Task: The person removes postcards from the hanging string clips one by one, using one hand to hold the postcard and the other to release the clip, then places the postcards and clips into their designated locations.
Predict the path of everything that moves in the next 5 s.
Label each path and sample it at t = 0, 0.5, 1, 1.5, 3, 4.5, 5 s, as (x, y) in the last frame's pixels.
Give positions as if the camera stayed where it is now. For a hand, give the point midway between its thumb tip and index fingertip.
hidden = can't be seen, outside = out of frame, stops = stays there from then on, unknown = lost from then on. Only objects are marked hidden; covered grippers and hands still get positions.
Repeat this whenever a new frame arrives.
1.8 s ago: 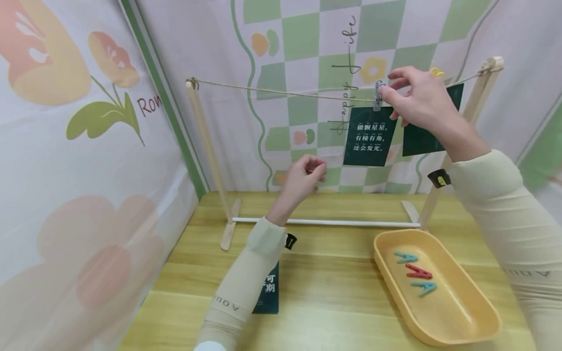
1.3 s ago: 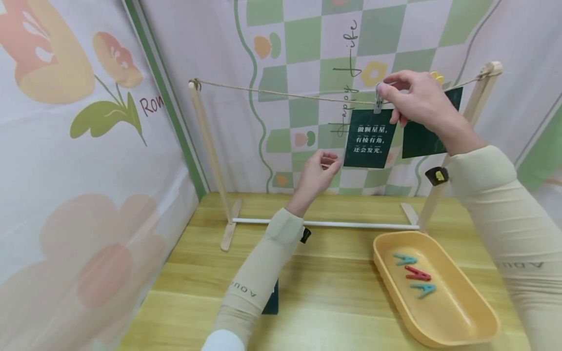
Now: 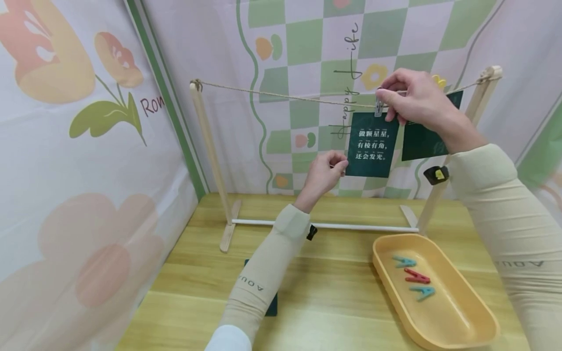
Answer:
green postcard with three lines of white text: (372, 144) (369, 144) (363, 153) (348, 172) (308, 228) (266, 279) (267, 283)
gray clothespin: (379, 103) (384, 92) (390, 95) (400, 124) (412, 229) (431, 300) (430, 301)
left hand: (359, 162) (359, 166) (353, 178) (339, 196) (294, 245) (251, 296) (253, 300)
right hand: (389, 92) (398, 79) (403, 88) (410, 120) (416, 234) (444, 309) (439, 307)

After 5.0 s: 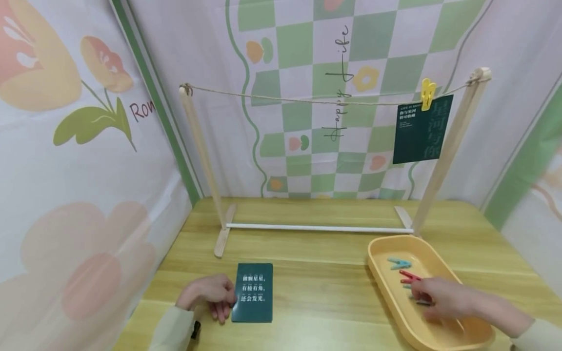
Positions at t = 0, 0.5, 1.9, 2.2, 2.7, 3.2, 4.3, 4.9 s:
green postcard with small corner text: (421, 130) (421, 130) (421, 130) (421, 130) (421, 130) (421, 130) (429, 140) (430, 143)
left hand: (247, 305) (249, 299) (317, 209) (334, 197) (363, 176) (381, 164) (417, 164) (417, 168)
right hand: (433, 309) (429, 282) (445, 104) (452, 77) (442, 80) stops

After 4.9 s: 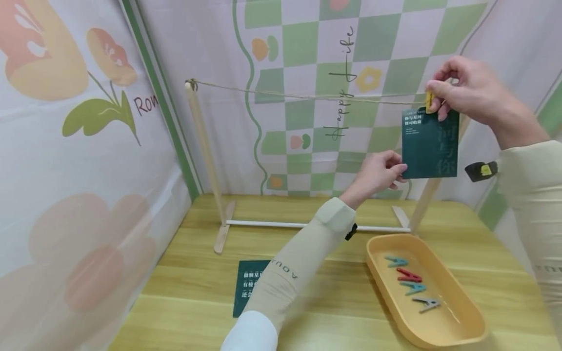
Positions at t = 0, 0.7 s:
green postcard with small corner text: (430, 143) (408, 152)
yellow clothespin: (430, 99) (433, 80)
left hand: (417, 167) (396, 175)
right hand: (442, 86) (443, 74)

